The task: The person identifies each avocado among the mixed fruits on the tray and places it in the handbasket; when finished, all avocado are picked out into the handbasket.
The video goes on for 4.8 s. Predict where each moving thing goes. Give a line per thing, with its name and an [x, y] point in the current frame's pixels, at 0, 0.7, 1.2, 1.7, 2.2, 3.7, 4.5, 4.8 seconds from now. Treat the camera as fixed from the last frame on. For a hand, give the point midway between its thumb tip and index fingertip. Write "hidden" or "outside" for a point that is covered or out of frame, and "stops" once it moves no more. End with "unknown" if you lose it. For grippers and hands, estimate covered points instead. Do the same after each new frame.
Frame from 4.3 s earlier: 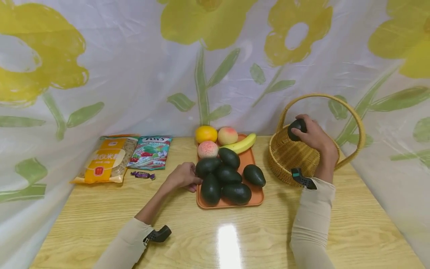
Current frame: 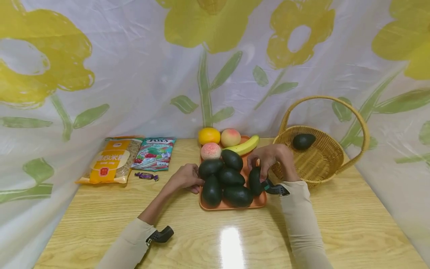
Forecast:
dark green avocado: [256, 181] [262, 156] [284, 138] [315, 130] [319, 145] hidden [316, 151] [316, 151]
right hand: [251, 175] [254, 158] [275, 135] [303, 123] [313, 139] [289, 136] [245, 137] [235, 143]

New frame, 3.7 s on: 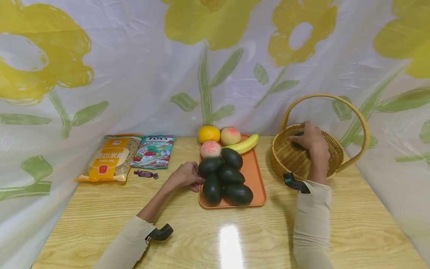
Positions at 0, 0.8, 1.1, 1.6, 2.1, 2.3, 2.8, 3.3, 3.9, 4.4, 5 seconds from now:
dark green avocado: [232, 158] [232, 158] [232, 158] [232, 158] [232, 157] [232, 158] [231, 158] [238, 148] [270, 136] [295, 136] [285, 146]
right hand: [289, 134] [245, 135] [235, 141] [226, 149] [224, 154] [224, 154] [222, 155] [229, 145] [262, 130] [288, 129] [282, 141]

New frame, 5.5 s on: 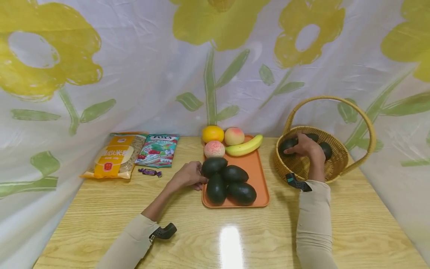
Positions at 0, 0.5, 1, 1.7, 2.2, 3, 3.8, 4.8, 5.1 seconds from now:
dark green avocado: [235, 174] [235, 174] [235, 174] [235, 174] [235, 174] [235, 174] [236, 174] [257, 155] [282, 146]
right hand: [281, 145] [283, 144] [284, 144] [265, 141] [247, 149] [228, 166] [224, 172] [246, 150] [267, 138]

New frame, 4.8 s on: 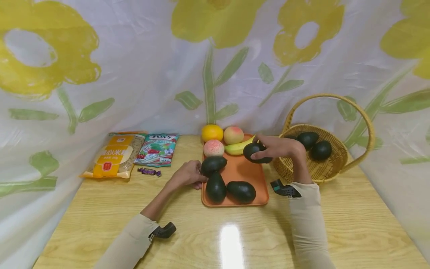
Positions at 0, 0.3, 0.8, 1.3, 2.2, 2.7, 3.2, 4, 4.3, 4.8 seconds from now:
dark green avocado: [257, 153] [281, 144] [306, 147] [308, 155] stops
dark green avocado: [241, 192] [241, 192] [241, 192] [241, 192] [241, 192] [241, 192] [241, 192] [242, 190] [244, 184] [254, 168]
right hand: [246, 148] [266, 137] [292, 140] [301, 148] [293, 140] [249, 137] [228, 178] [229, 188] [232, 183] [242, 166]

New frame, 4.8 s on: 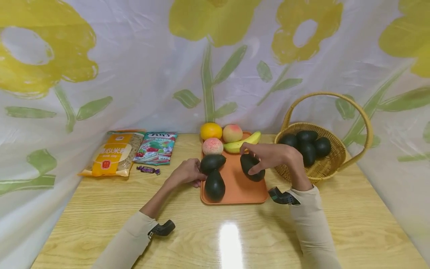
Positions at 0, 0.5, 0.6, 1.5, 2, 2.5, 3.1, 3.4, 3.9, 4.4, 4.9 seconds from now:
dark green avocado: [253, 167] [276, 151] [283, 148] [323, 161] stops
right hand: [240, 164] [262, 145] [270, 141] [318, 147] unknown

